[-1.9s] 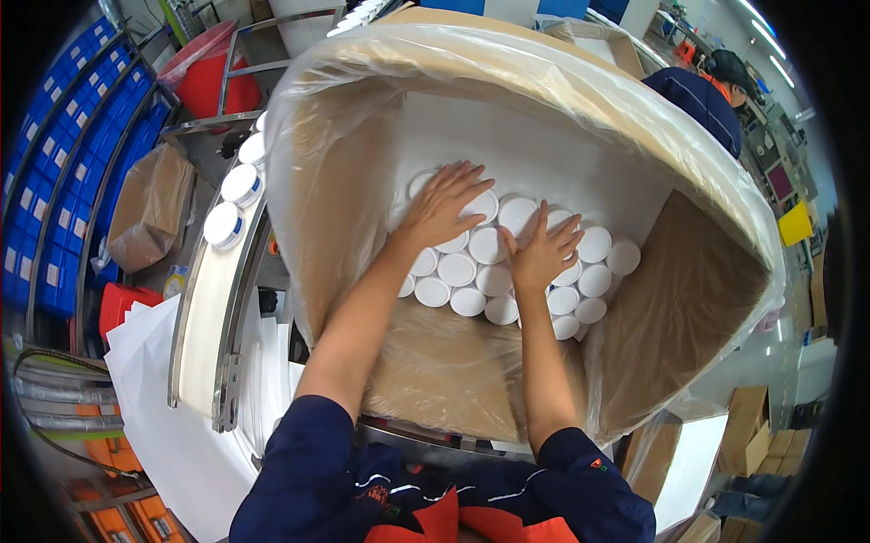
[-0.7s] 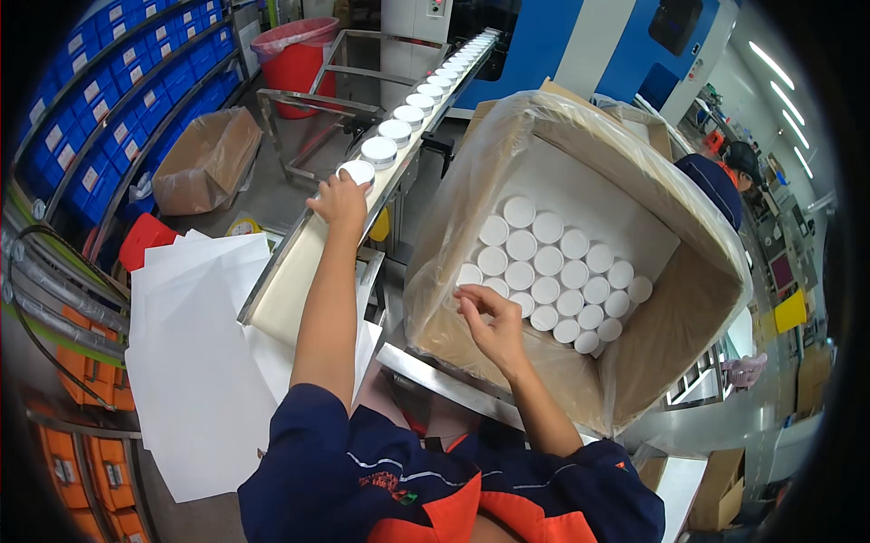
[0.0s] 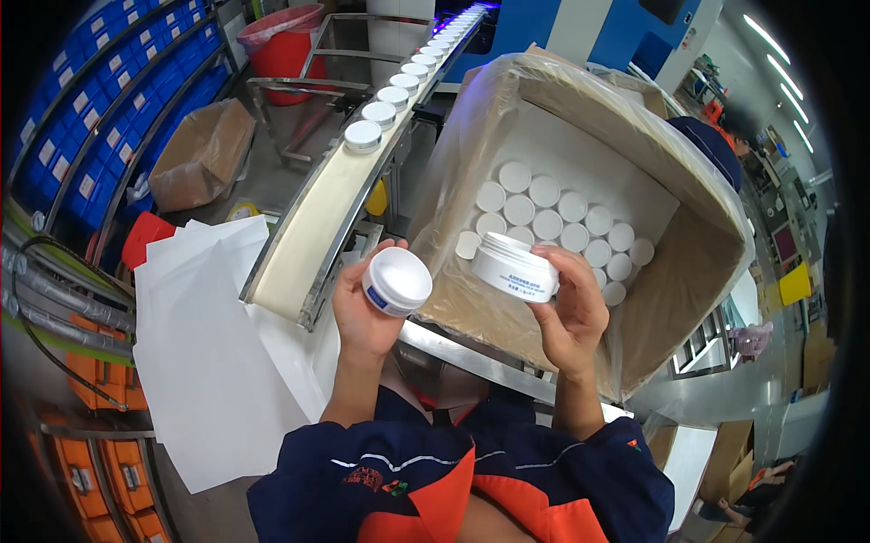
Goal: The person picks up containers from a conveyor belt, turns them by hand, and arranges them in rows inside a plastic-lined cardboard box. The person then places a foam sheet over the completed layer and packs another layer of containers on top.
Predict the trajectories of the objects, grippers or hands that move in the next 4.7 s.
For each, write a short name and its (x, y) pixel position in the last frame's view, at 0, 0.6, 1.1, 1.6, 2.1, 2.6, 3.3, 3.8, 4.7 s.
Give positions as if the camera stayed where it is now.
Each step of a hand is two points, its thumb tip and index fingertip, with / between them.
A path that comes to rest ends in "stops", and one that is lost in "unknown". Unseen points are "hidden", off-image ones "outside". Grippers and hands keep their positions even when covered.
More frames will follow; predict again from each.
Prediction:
white plastic jar: (515, 269) (528, 265) (530, 146) (519, 147) stops
white plastic jar: (397, 281) (429, 270) (454, 237) (480, 221) (508, 243) (509, 263) (495, 262) (495, 256) (568, 217)
white plastic jar: (363, 136) (363, 136) (363, 136) (363, 136) (363, 136) (363, 136) (363, 136) (363, 136) (286, 232)
white plastic jar: (379, 115) (379, 115) (379, 115) (379, 115) (379, 115) (379, 115) (379, 115) (379, 115) (320, 191)
left hand: (358, 261)/(390, 242) (363, 260)/(419, 252) (404, 228)/(441, 222) (441, 214)/(458, 208) (439, 230)/(483, 221) (467, 271)/(469, 237) (434, 257)/(473, 237) (443, 257)/(456, 231) (324, 210)/(294, 190)
right hand: (524, 301)/(546, 253) (540, 296)/(567, 251) (542, 146)/(550, 140) (523, 165)/(535, 139) (530, 270)/(546, 232) (530, 291)/(550, 249) (514, 291)/(537, 246) (521, 281)/(535, 239) (587, 246)/(593, 202)

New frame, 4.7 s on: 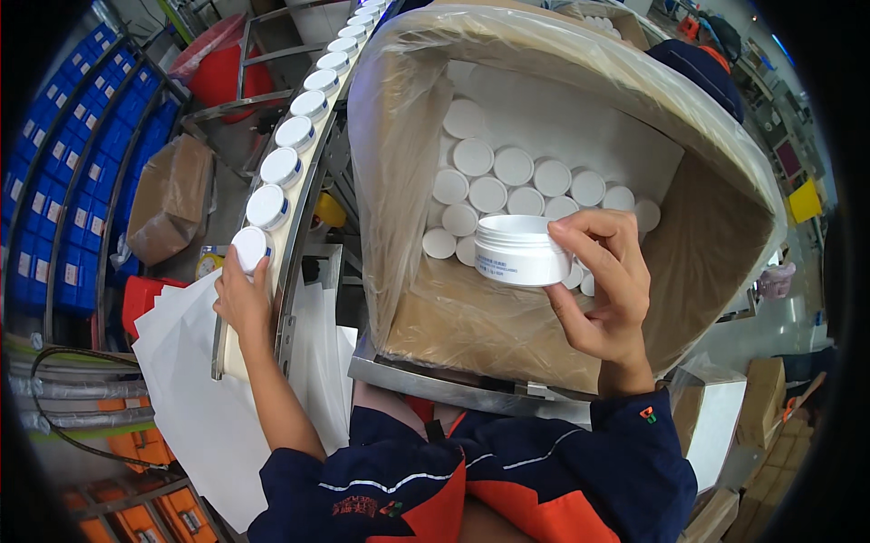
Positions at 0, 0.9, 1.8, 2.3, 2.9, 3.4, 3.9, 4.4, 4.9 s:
white plastic jar: (521, 250) (589, 150) (576, 151) stops
white plastic jar: (241, 289) (503, 122) (498, 129) stops
white plastic jar: (250, 248) (552, 128) (539, 140) stops
white plastic jar: (266, 206) (266, 206) (266, 206) (257, 286) (584, 171) (612, 167) stops
white plastic jar: (281, 167) (281, 167) (281, 167) (250, 244) (613, 170) (642, 177) stops
white plastic jar: (295, 134) (295, 134) (295, 134) (295, 134) (295, 134) (295, 134) (295, 134) (255, 269) (242, 367)
white plastic jar: (309, 106) (309, 106) (309, 106) (309, 106) (309, 106) (309, 106) (309, 106) (255, 224) (222, 298)
left hand: (263, 262)/(230, 249) (538, 149)/(553, 106) (465, 346)/(466, 335) (463, 342)/(463, 333) (458, 345)/(457, 339) (454, 343)/(451, 339) (461, 339)/(458, 330) (467, 339)/(465, 334) (467, 342)/(464, 332)
right hand: (555, 282)/(554, 229) (602, 154)/(606, 142) (286, 356)/(236, 295) (282, 314)/(255, 260) (549, 192)/(598, 153) (592, 183)/(637, 160) (301, 325)/(269, 280) (275, 296)/(253, 236) (294, 398)/(243, 316)

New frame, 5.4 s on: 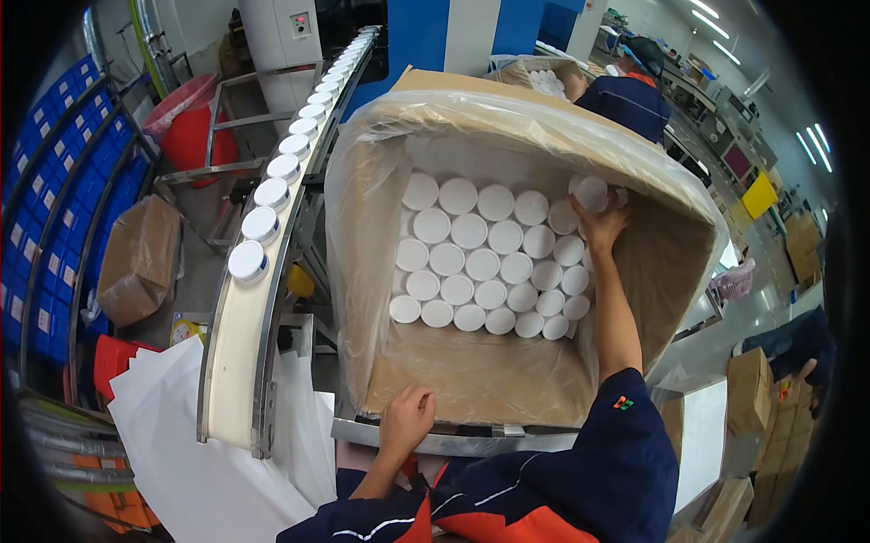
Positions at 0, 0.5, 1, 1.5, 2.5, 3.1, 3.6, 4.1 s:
white plastic jar: (247, 261) (247, 261) (247, 261) (240, 313) (536, 179) (516, 176) stops
white plastic jar: (260, 225) (260, 225) (260, 225) (237, 281) (570, 186) (555, 185) stops
white plastic jar: (270, 194) (270, 194) (270, 194) (270, 194) (270, 194) (270, 194) (248, 269) (230, 315)
white plastic jar: (283, 168) (283, 168) (283, 168) (283, 168) (283, 168) (283, 168) (259, 232) (246, 269)
left hand: (432, 397)/(429, 393) (429, 399)/(425, 395) (438, 394)/(435, 390) (440, 391)/(440, 391) (435, 396)/(432, 391) (434, 395)/(430, 391) (446, 389)/(444, 388) (447, 393)/(447, 387)
right hand: (570, 201)/(606, 188) (564, 196)/(609, 184) (372, 316)/(354, 309) (252, 346)/(236, 290) (517, 190)/(556, 169) (489, 196)/(510, 182) (260, 314)/(235, 249) (258, 336)/(235, 287)

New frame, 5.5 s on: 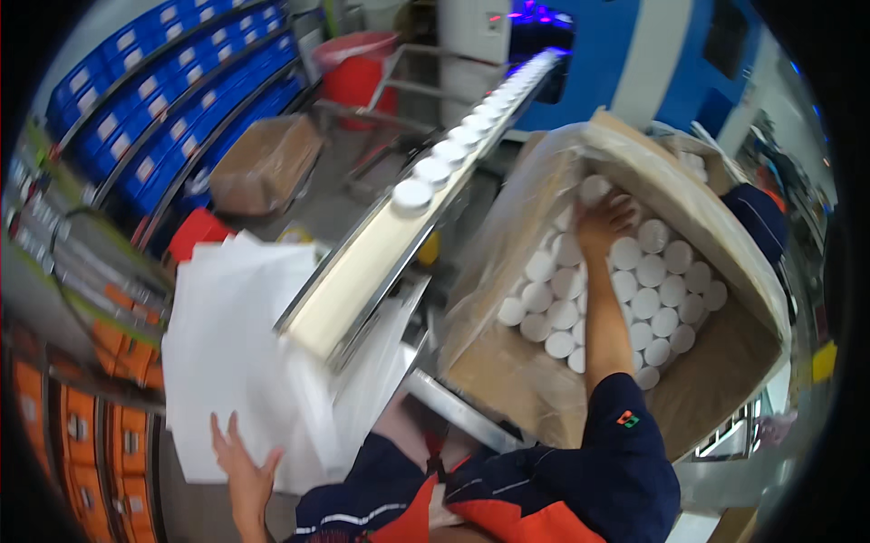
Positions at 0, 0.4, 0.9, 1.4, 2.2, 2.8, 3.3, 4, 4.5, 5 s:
white plastic jar: (595, 191) (568, 261) (568, 261) hidden hidden hidden hidden hidden hidden hidden
white foam sheet: (245, 373) (241, 385) (217, 423) (299, 264) (606, 333) (630, 291) (609, 275) (626, 284) stops
white plastic jar: (412, 195) (412, 195) (412, 195) (412, 195) (412, 195) (412, 195) (412, 195) (358, 263) (346, 366) (322, 367)
white plastic jar: (432, 172) (432, 172) (432, 172) (432, 172) (432, 172) (432, 172) (432, 172) (386, 230) (333, 298) (349, 349)
white plastic jar: (449, 153) (449, 153) (449, 153) (449, 153) (449, 153) (449, 153) (449, 153) (449, 153) (414, 212) (393, 230)
white plastic jar: (464, 137) (464, 137) (464, 137) (464, 137) (464, 137) (464, 137) (464, 137) (464, 137) (428, 187) (406, 199)
left hand: (285, 455)/(243, 413) (320, 497)/(292, 441) (179, 511)/(156, 508) (153, 416)/(82, 395) (564, 383)/(596, 341) (577, 327)/(612, 290) (497, 328)/(499, 304) (400, 250)/(374, 216) (319, 330)/(332, 290) (378, 388)/(312, 325)
right hand: (586, 199)/(626, 189) (358, 435)/(324, 415) (280, 408)/(255, 404) (636, 303)/(624, 313) (730, 328)/(737, 323) (610, 385)/(643, 339) (610, 376)/(649, 355) (437, 349)/(426, 337) (410, 247)/(421, 188) (394, 262)/(398, 212)

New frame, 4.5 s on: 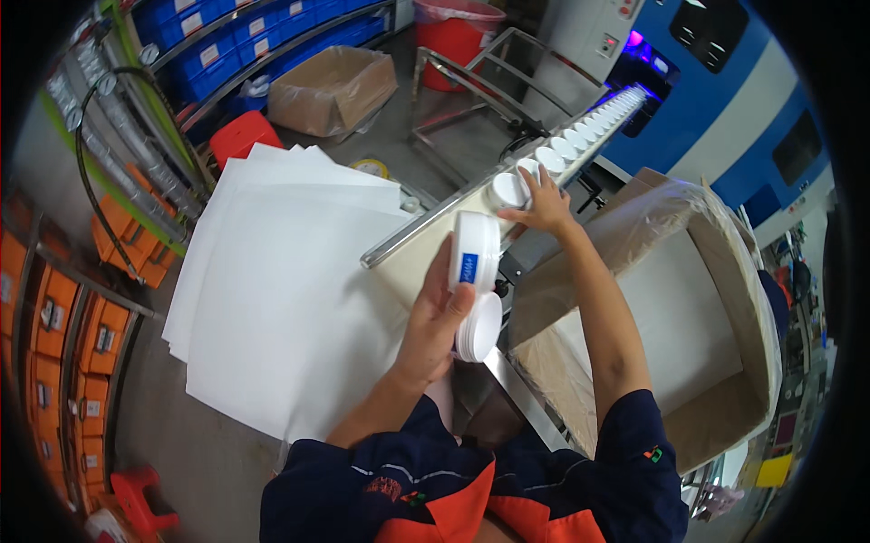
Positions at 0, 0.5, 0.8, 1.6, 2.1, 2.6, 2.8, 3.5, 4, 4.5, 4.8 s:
white plastic jar: (477, 326) (456, 323) (486, 346) (585, 339) (565, 307) (558, 311) stops
white plastic jar: (474, 251) (484, 309) (522, 339) (605, 372) (579, 336) stops
white plastic jar: (510, 190) (484, 200) (488, 209) (611, 356) (603, 360) (591, 357) stops
white plastic jar: (530, 172) (509, 176) (516, 179) (630, 360) (622, 361) (615, 376) (606, 381) stops
white plastic jar: (549, 160) (549, 160) (549, 160) (549, 160) (549, 160) (549, 160) (549, 160) (549, 160) (549, 160) (459, 214) (459, 223)
white plastic jar: (563, 149) (563, 149) (563, 149) (563, 149) (563, 149) (563, 149) (563, 149) (563, 149) (563, 149) (491, 190) (489, 195)
left hand: (461, 282)/(457, 243) (494, 354)/(444, 274) (513, 362)/(493, 321) (585, 374)/(601, 376) (574, 330)/(590, 335) (555, 328)/(576, 310) (546, 313)/(549, 304) (534, 372)/(536, 364) stops
right hand: (499, 222)/(520, 170) (480, 231)/(489, 185) (482, 245)/(492, 192) (587, 363)/(622, 350) (584, 373)/(615, 353) (594, 389)/(618, 368) (593, 394)/(617, 374) (600, 385)/(611, 373) (509, 294)/(526, 264) (455, 240)/(473, 185) (461, 251)/(470, 203)

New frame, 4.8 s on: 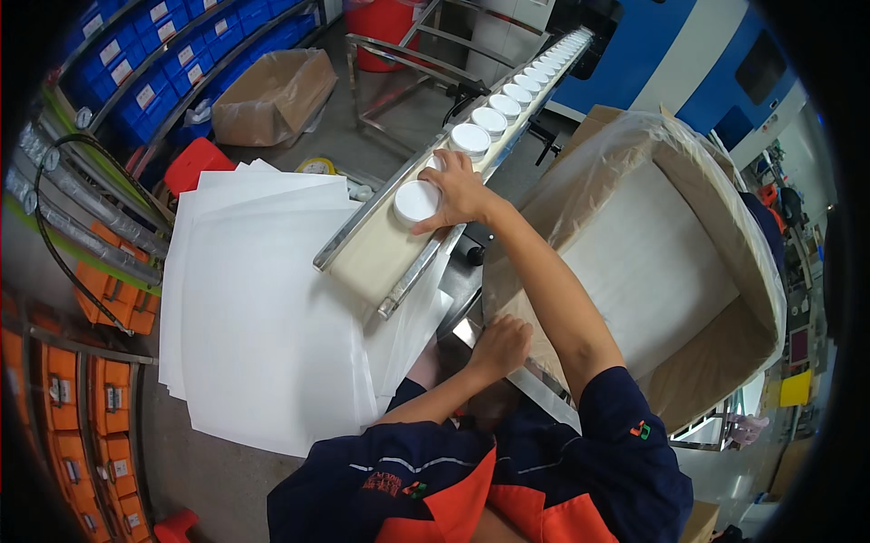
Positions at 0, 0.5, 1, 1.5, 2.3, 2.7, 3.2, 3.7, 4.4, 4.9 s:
white plastic jar: (417, 202) (548, 294) (596, 329) (602, 348) (605, 348) (635, 353) (623, 371) (630, 366) stops
white plastic jar: (443, 167) (600, 266) (631, 345) hidden hidden (612, 346) stops
white plastic jar: (470, 140) (470, 140) (470, 140) (470, 140) (470, 140) (470, 140) (495, 169) (641, 322) (635, 339) (640, 340)
white plastic jar: (489, 122) (489, 122) (489, 122) (489, 122) (489, 122) (489, 122) (497, 138) (657, 344) (654, 354) (655, 357)
left hand: (529, 339)/(525, 336) (500, 305)/(489, 274) (556, 341)/(577, 314) (580, 363)/(573, 323) (569, 371)/(577, 308) (472, 172)/(430, 126) (505, 168)/(455, 115) (641, 357)/(668, 334) (621, 353)/(631, 323) (603, 282)/(611, 275)
right hand: (419, 233)/(419, 181) (521, 319)/(567, 273) (620, 345)/(644, 338) (594, 336)/(618, 301) (601, 359)/(629, 332) (633, 359)/(647, 351) (620, 375)/(631, 368) (672, 373)/(681, 365) (625, 355)/(655, 346) (629, 357)/(656, 341)

